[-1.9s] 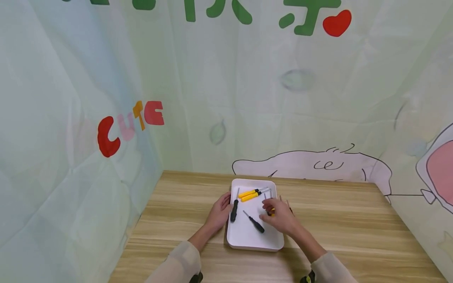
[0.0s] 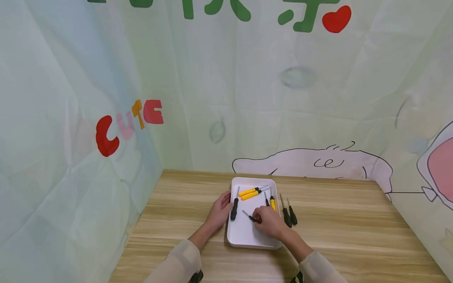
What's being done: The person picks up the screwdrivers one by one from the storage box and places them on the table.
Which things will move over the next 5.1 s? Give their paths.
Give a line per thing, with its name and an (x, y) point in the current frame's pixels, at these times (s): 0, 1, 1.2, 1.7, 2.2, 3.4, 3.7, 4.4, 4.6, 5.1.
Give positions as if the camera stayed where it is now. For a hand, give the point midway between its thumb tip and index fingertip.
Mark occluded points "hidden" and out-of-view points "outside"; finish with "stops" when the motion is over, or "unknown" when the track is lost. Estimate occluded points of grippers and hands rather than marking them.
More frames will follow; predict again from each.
small black screwdriver: (254, 219) (257, 217) (258, 216) (262, 212) (265, 209) (278, 205) (280, 203) (285, 203) (286, 203) (290, 202)
right hand: (244, 219) (247, 217) (249, 216) (254, 212) (256, 209) (268, 205) (269, 204) (274, 202) (275, 202) (278, 201)

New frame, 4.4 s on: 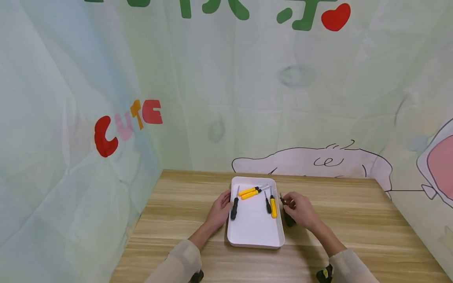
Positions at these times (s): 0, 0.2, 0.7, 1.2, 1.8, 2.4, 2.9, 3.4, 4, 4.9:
small black screwdriver: (285, 202) (286, 202) (290, 202) (293, 201) (296, 202) (298, 206) (297, 208) (296, 209) (296, 209) hidden
right hand: (274, 202) (275, 202) (278, 201) (282, 201) (286, 202) (288, 206) (287, 208) (288, 209) (287, 206) (279, 199)

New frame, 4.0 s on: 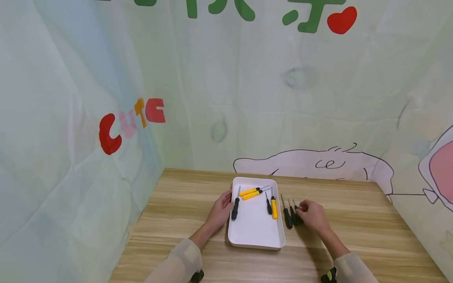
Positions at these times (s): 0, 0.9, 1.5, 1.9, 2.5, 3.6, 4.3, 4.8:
right hand: (288, 208) (280, 200) (274, 199) (269, 199) (257, 200) (245, 202) (237, 199) (233, 200)

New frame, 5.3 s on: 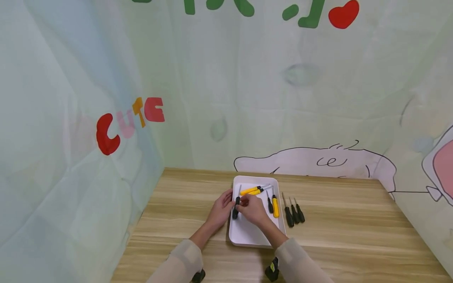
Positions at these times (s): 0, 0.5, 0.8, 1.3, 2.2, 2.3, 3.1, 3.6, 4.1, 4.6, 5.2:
large black and green screwdriver: (236, 204) (236, 204) (236, 204) (236, 205) (238, 205) (239, 205) (253, 203) (259, 199) (267, 198) (272, 197) (280, 197)
right hand: (229, 202) (228, 204) (226, 206) (227, 205) (229, 204) (230, 204) (244, 202) (250, 198) (257, 196) (264, 196) (270, 196)

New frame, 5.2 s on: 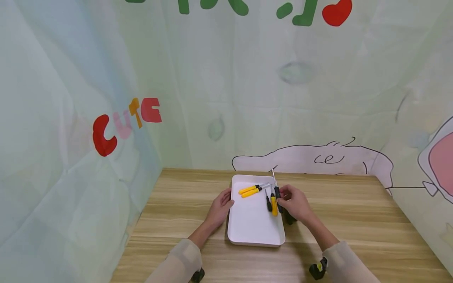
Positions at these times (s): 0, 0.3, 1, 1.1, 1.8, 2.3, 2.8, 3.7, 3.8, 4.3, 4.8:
large black and green screwdriver: (278, 196) (283, 196) (291, 195) (293, 195) (300, 197) (304, 200) (303, 204) stops
right hand: (269, 195) (273, 195) (281, 193) (283, 194) (291, 197) (295, 200) (296, 204) (296, 205) (295, 205) (296, 205) (297, 201)

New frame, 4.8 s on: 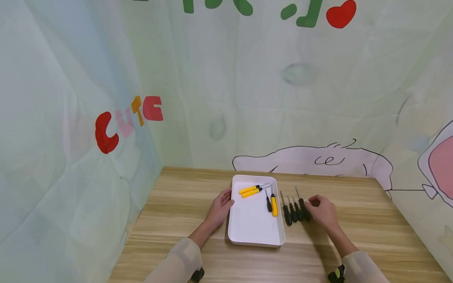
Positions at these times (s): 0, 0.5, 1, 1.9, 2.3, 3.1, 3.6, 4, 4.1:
right hand: (297, 202) (293, 197) (285, 197) (267, 197) stops

